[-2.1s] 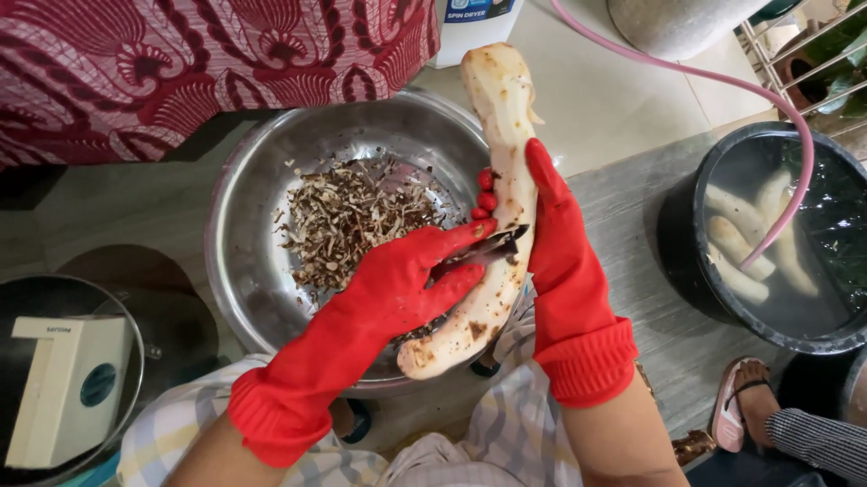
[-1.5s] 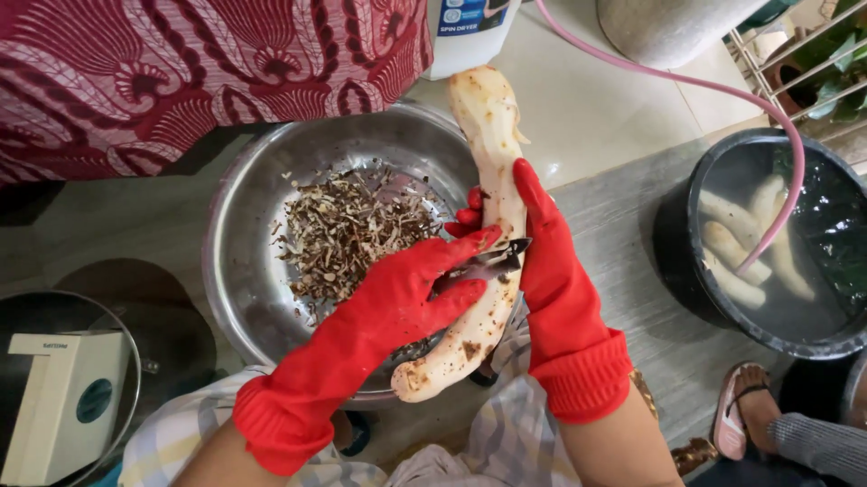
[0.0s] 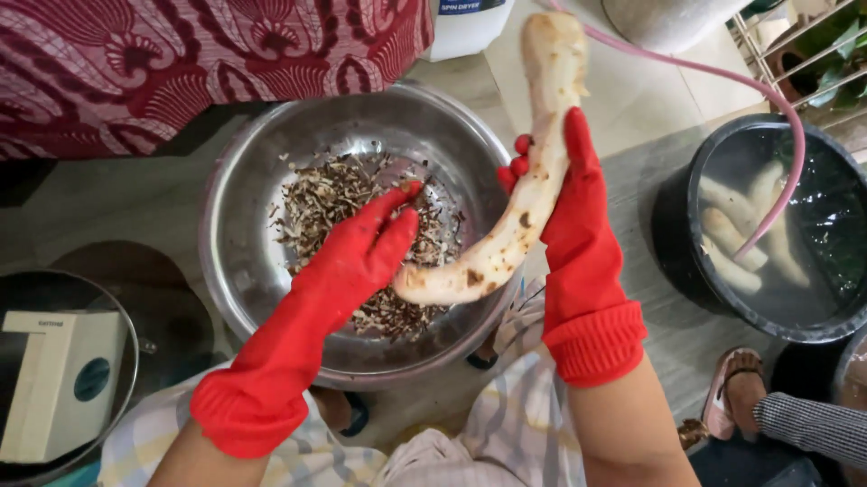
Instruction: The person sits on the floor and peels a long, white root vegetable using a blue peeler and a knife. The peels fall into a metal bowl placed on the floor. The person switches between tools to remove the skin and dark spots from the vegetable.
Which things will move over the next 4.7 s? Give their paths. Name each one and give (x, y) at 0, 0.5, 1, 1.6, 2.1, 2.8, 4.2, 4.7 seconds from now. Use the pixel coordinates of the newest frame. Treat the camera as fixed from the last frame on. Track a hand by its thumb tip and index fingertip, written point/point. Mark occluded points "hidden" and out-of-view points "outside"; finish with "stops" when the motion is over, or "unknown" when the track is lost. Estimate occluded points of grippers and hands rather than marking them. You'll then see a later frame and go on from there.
long curved white root vegetable: (542, 183) (507, 180) (451, 180) (436, 221) (433, 224) (422, 209) (451, 223) (441, 224)
yellow-handled metal peeler: (400, 210) (376, 272) (351, 286) (307, 276) (348, 318) (351, 312) (423, 181) (416, 169)
left hand: (409, 216)/(419, 186) (376, 216)/(391, 201) (316, 208)/(354, 205) (284, 224)/(314, 216) (315, 245)/(350, 242) (327, 244)/(352, 245) (427, 203)/(408, 151) (415, 183)/(408, 125)
right hand: (578, 113)/(529, 136) (578, 117)/(514, 126) (521, 108)/(455, 115) (539, 121)/(471, 138) (428, 163)/(408, 146) (493, 155)/(432, 161) (459, 186)/(437, 178) (444, 188)/(442, 173)

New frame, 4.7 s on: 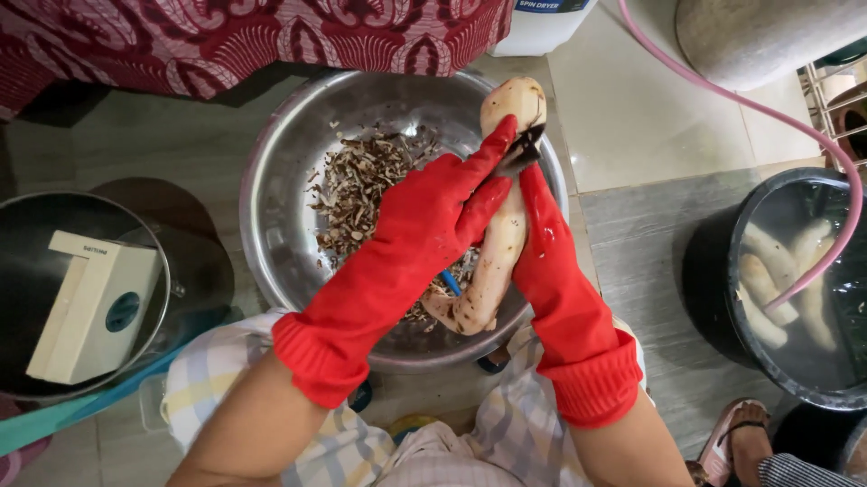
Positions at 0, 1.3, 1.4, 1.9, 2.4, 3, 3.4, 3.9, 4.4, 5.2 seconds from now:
long curved white root vegetable: (507, 223) (529, 191) (527, 190) (525, 193) (526, 192) (515, 204) (520, 195) stops
yellow-handled metal peeler: (504, 164) (484, 187) (479, 183) (488, 174) (486, 173) (503, 164) (483, 178) (483, 179) (473, 177) (475, 171)
left hand: (501, 178)/(504, 117) (480, 208)/(485, 152) (477, 205)/(483, 149) (484, 192)/(490, 141) (484, 197)/(486, 151) (495, 183)/(495, 129) (479, 187)/(488, 146) (479, 202)/(483, 157) (474, 193)/(477, 154) (476, 189)/(474, 150)
right hand: (522, 188)/(515, 171) (502, 199)/(514, 140) (500, 196)/(514, 141) (491, 190)/(501, 141) (489, 185)/(507, 139) (465, 192)/(489, 142) (474, 188)/(490, 140) (476, 184)/(492, 140) (479, 188)/(508, 133) (481, 189)/(517, 134)

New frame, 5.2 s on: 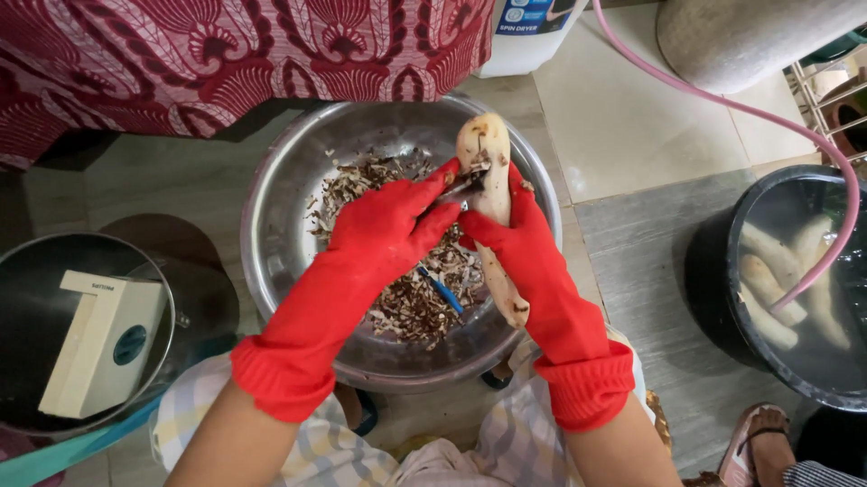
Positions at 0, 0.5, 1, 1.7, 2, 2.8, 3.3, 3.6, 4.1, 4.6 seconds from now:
long curved white root vegetable: (493, 212) (488, 212) (496, 212) (494, 210) (492, 210) (509, 205) (532, 199) (540, 198) (549, 191) (534, 215)
yellow-handled metal peeler: (452, 192) (451, 189) (447, 194) (454, 187) (410, 278) (480, 191) (507, 235) (512, 238) (530, 225) (527, 209)
left hand: (453, 210)/(451, 172) (457, 205)/(451, 151) (448, 215)/(448, 165) (475, 196)/(470, 154) (446, 178)/(467, 204) (478, 222)/(488, 189) (520, 253)/(514, 185) (534, 255)/(520, 195) (536, 244)/(535, 187) (514, 223)/(528, 198)
right hand: (456, 210)/(491, 155) (447, 213)/(480, 152) (460, 217)/(492, 159) (454, 217)/(484, 150) (457, 211)/(472, 172) (498, 191)/(494, 160) (594, 186)/(520, 143) (606, 189)/(530, 140) (600, 199)/(546, 147) (607, 186)/(543, 146)

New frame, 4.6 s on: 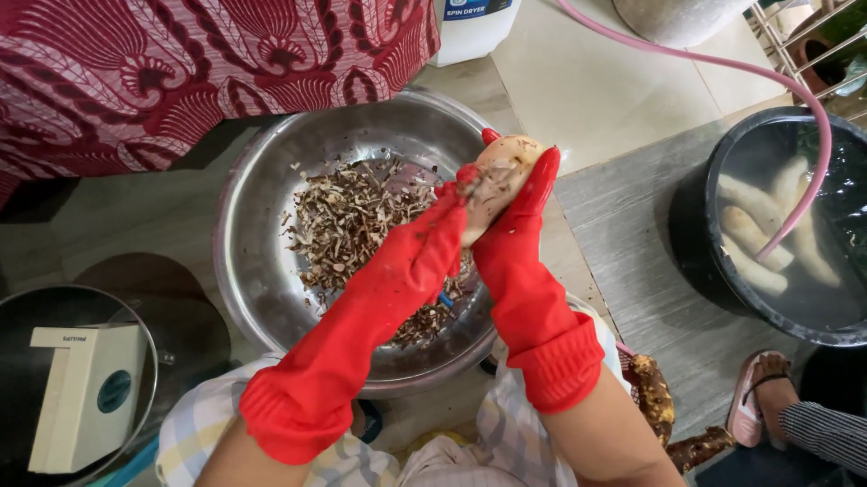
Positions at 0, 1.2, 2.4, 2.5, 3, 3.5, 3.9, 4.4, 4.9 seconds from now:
long curved white root vegetable: (488, 206) (480, 213) (486, 184) (488, 183) (463, 219) (482, 176) (465, 217) (487, 197) (490, 204)
yellow-handled metal peeler: (474, 203) (455, 198) (436, 271) (435, 272) (451, 241) (465, 213) (456, 155) (469, 234) (471, 227)
left hand: (460, 220)/(476, 191) (444, 217)/(452, 204) (441, 207)/(483, 249) (440, 201)/(482, 257) (422, 193)/(431, 169) (467, 235)/(460, 169) (460, 179)/(448, 135) (461, 258)/(471, 208) (466, 248)/(473, 199)
right hand: (553, 167)/(488, 134) (530, 164)/(472, 139) (528, 158)/(467, 133) (526, 159)/(464, 134) (518, 157)/(462, 144) (525, 168)/(470, 145) (480, 186)/(476, 157) (559, 155)/(485, 139) (552, 155)/(487, 133)

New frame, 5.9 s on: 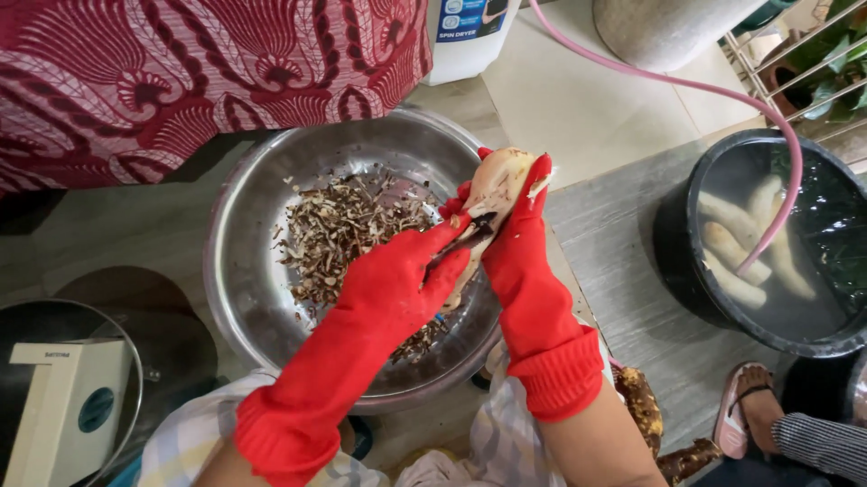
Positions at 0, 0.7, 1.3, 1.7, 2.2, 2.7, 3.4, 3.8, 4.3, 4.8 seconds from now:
long curved white root vegetable: (485, 214) (491, 198) (490, 197) (498, 210) (496, 219) (500, 222) (433, 190) (469, 197) (459, 180) (458, 179)
yellow-handled metal peeler: (463, 241) (477, 231) (477, 225) (466, 239) (469, 245) (421, 239) (383, 257) (418, 253) (416, 279) (418, 278)
left hand: (463, 259)/(465, 220) (473, 250)/(480, 205) (475, 235)/(484, 195) (457, 257)/(469, 218) (464, 260)/(477, 218) (451, 259)/(440, 202) (443, 240)/(428, 242) (436, 269)/(432, 213) (432, 293)/(437, 253) (434, 292)/(437, 257)
right hand: (549, 177)/(487, 158) (557, 180)/(489, 150) (556, 177)/(487, 153) (586, 175)/(511, 140) (576, 174)/(498, 149) (589, 160)/(523, 136) (479, 176)/(425, 175) (465, 174)/(438, 163) (449, 195)/(453, 170) (444, 199)/(452, 177)

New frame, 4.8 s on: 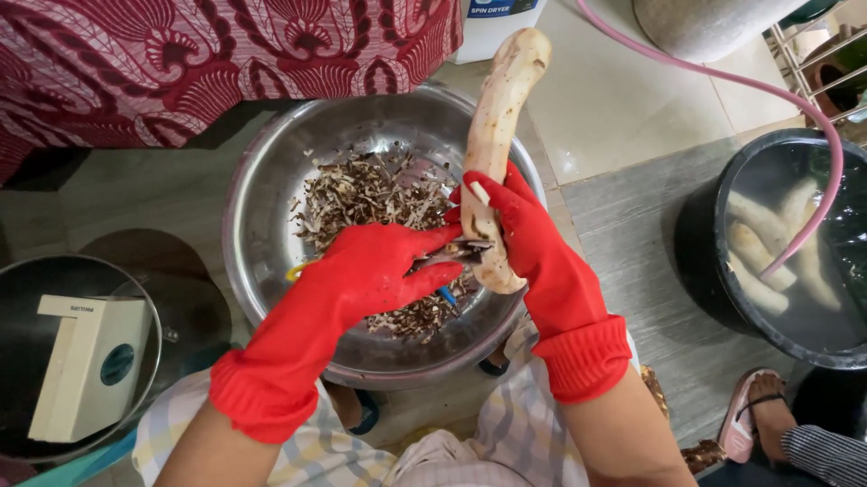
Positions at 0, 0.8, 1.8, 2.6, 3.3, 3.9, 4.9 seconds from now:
long curved white root vegetable: (488, 156) (506, 152) (499, 168) (501, 168) (515, 176) (562, 128) (557, 181)
yellow-handled metal peeler: (440, 254) (455, 243) (457, 236) (464, 233) (408, 285) (361, 196) (467, 211)
left hand: (457, 269)/(460, 235) (469, 257)/(483, 213) (468, 257)/(476, 205) (479, 250)/(475, 199) (436, 204)/(437, 206) (412, 195)/(405, 180) (485, 223)/(466, 201)
right hand: (473, 175)/(480, 154) (492, 160)/(494, 145) (509, 152)/(493, 158) (511, 147)/(502, 149) (505, 164)/(478, 177) (523, 171)/(534, 103) (521, 158)/(539, 150)

